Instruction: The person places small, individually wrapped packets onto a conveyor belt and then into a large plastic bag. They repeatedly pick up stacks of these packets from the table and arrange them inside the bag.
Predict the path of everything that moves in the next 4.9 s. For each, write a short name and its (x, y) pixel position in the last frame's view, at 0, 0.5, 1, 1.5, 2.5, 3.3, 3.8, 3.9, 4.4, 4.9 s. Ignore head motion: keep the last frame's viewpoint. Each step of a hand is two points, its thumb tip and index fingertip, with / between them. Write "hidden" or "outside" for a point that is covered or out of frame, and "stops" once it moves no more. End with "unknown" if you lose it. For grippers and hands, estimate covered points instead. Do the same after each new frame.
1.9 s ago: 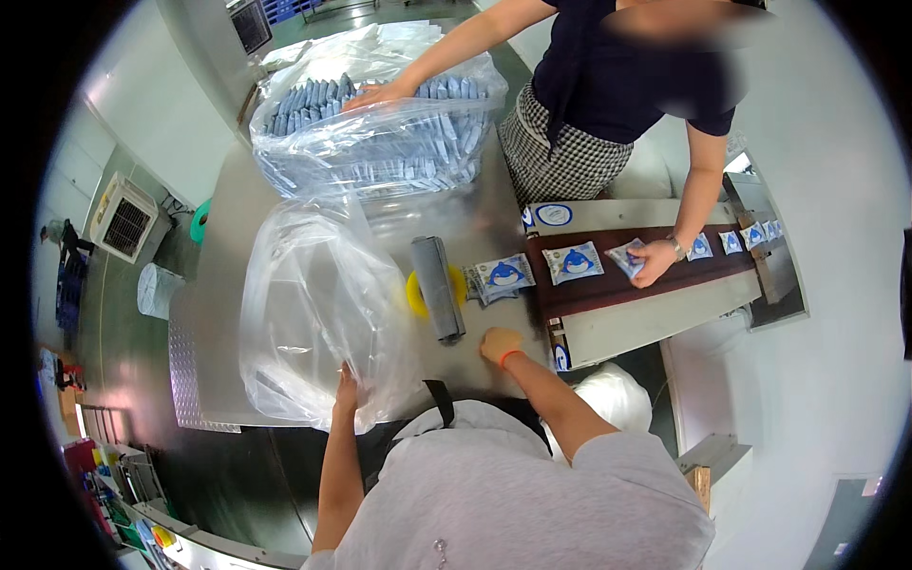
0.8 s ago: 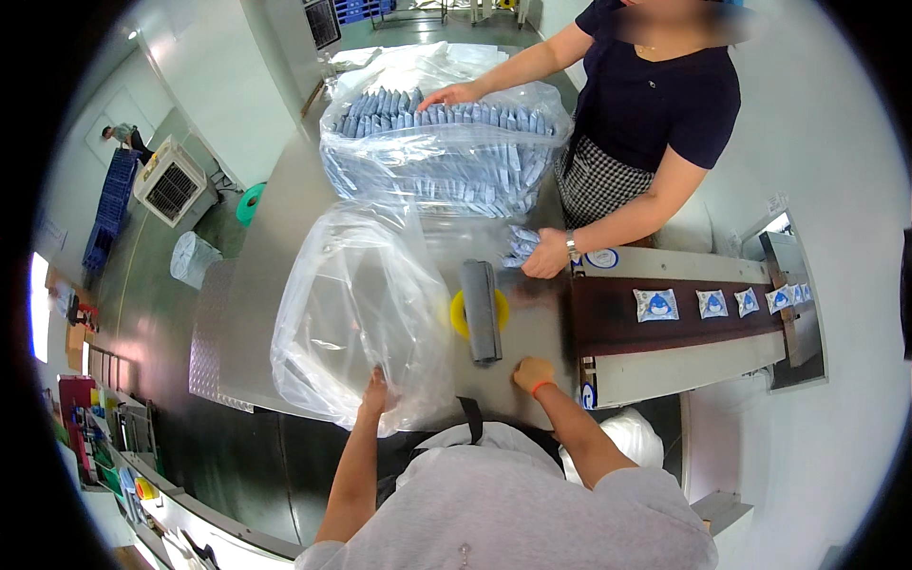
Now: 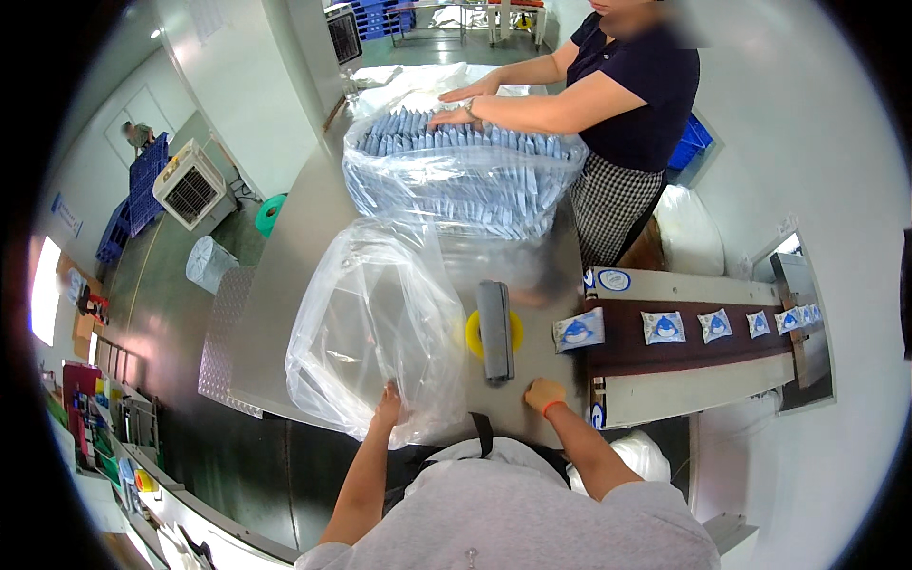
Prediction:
left hand: (411, 413)/(392, 380) (407, 411)/(394, 383) (401, 407)/(394, 387) (410, 415)/(404, 388) (411, 416)/(399, 384) (417, 412)/(405, 391) (416, 416)/(402, 387) (414, 415)/(399, 388) (411, 414)/(407, 393) (404, 411)/(394, 386)

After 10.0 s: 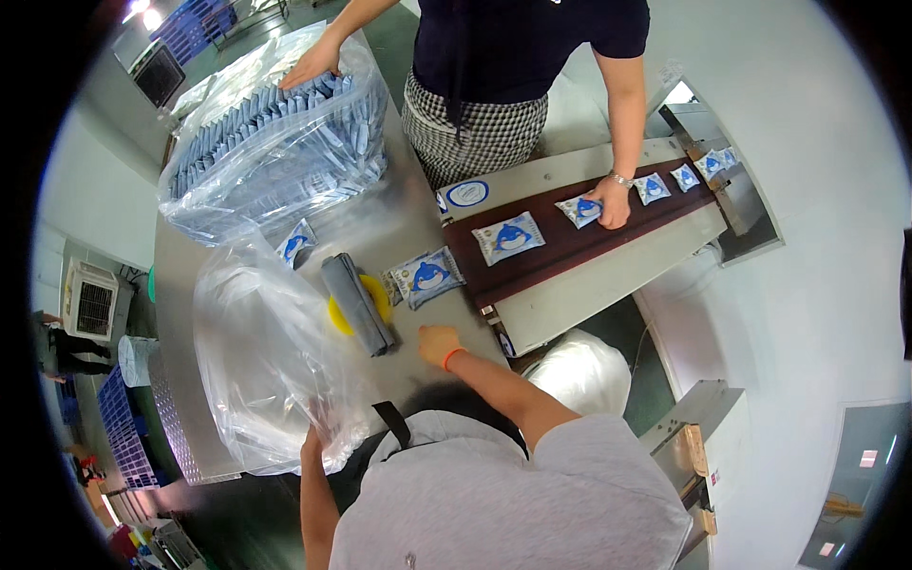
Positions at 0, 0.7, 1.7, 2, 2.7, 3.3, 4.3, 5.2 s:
stack of blue and white packets: hidden hidden hidden hidden (428, 276) (428, 276) (428, 276) (426, 309)
right hand: (425, 343)/(428, 336) (426, 346)/(433, 344) (427, 346)/(434, 337) (431, 344)/(436, 337) (431, 345)/(435, 340) (438, 357)/(442, 350) (532, 230)/(523, 213) (449, 340)/(437, 298)

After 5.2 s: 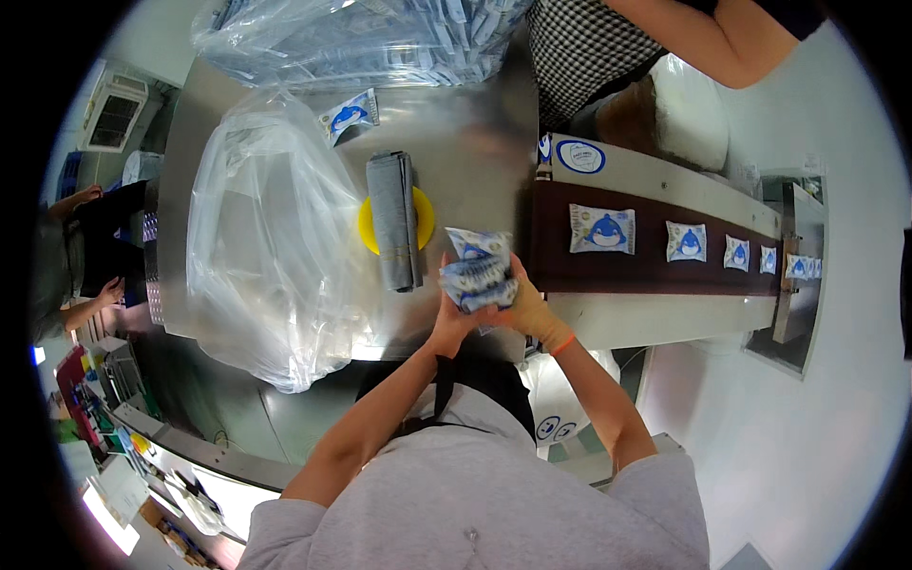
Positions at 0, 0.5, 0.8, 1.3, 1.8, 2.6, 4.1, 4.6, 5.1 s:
large clear plastic bag: (281, 239) (281, 239) (281, 239) (281, 239) (295, 253) (285, 246) stops
stack of blue and white packets: (477, 274) (453, 320) (407, 338) (263, 272) (249, 224) (250, 163) stops
stack of blue and white packets: hidden (473, 221) (473, 221) (473, 221) (473, 221) (473, 221) (465, 314) (239, 228) (246, 203)
left hand: (493, 307)/(453, 258) (455, 346)/(444, 291) (432, 382)/(392, 306) (274, 272)/(275, 252) (346, 275)/(325, 247) (278, 205)/(257, 186) (274, 214)/(255, 187) (297, 219)/(279, 200) (298, 248)/(277, 222)
right hand: (484, 315)/(490, 254) (451, 345)/(458, 286) (410, 391)/(424, 309) (281, 300)/(279, 266) (272, 231)/(261, 199) (247, 202)/(236, 172) (483, 352)/(488, 305) (264, 248)/(259, 202) (258, 220)/(255, 170)

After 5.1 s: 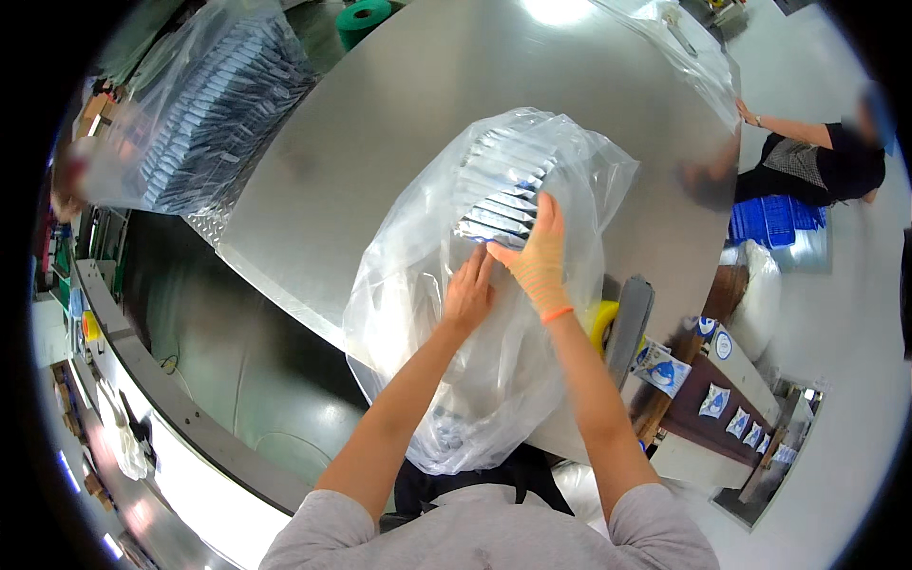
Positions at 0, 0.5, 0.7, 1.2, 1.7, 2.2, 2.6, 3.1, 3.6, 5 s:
stack of blue and white packets: (658, 366) (658, 366) (658, 366) (658, 366) (661, 368) (601, 417) (608, 455) (466, 254) (463, 260) (475, 259)
left hand: (487, 287)/(487, 249) (475, 278)/(475, 239) (472, 274)/(477, 237) (454, 264)/(472, 234) (456, 269)/(469, 235) (468, 273)/(476, 237) (482, 280)/(483, 239) (479, 322)/(481, 296) (472, 317)/(463, 288) (440, 299)/(435, 277)
right hand: (493, 242)/(534, 193) (547, 341)/(569, 317) (546, 440)/(549, 437) (718, 413)/(725, 394) (674, 386)/(674, 352) (610, 436)/(627, 401) (602, 483)/(611, 435) (481, 283)/(492, 232) (478, 284)/(493, 234) (716, 418)/(724, 399)

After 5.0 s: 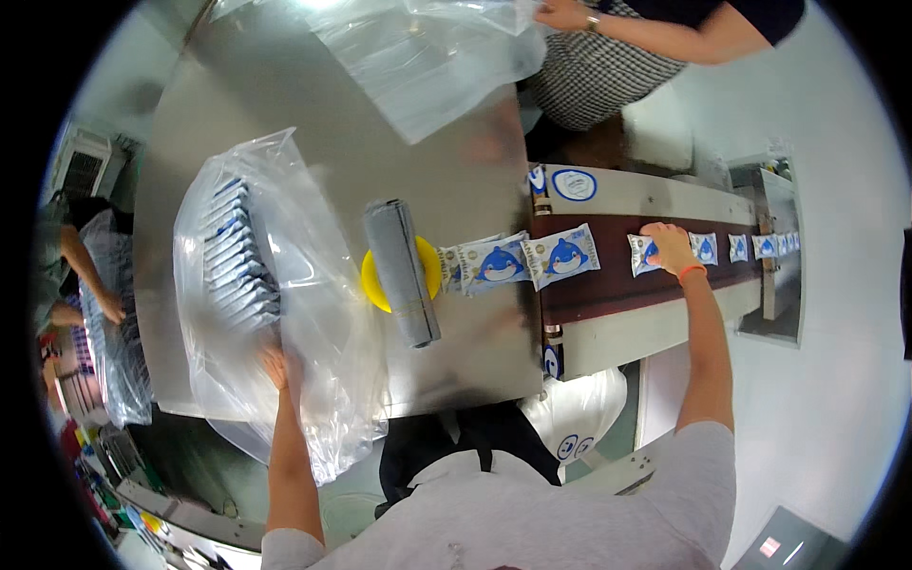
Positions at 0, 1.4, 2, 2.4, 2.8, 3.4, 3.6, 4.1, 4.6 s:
stack of blue and white packets: (489, 264) (402, 403) (273, 346) (271, 351) stops
left hand: (280, 341)/(260, 329) (303, 337)/(278, 318) (325, 376)/(313, 362) (319, 382)/(300, 364) (315, 380)/(301, 366) (312, 380)/(294, 361) (308, 381)/(290, 362) (305, 390)/(283, 367) (306, 391)/(286, 367)
right hand: (654, 260)/(648, 233) (417, 447)/(411, 378) (291, 360)/(265, 321) (290, 362)/(271, 318) (247, 331)/(241, 288) (276, 374)/(258, 343) (420, 312)/(409, 272) (591, 215)/(574, 183) (526, 237)/(485, 212)

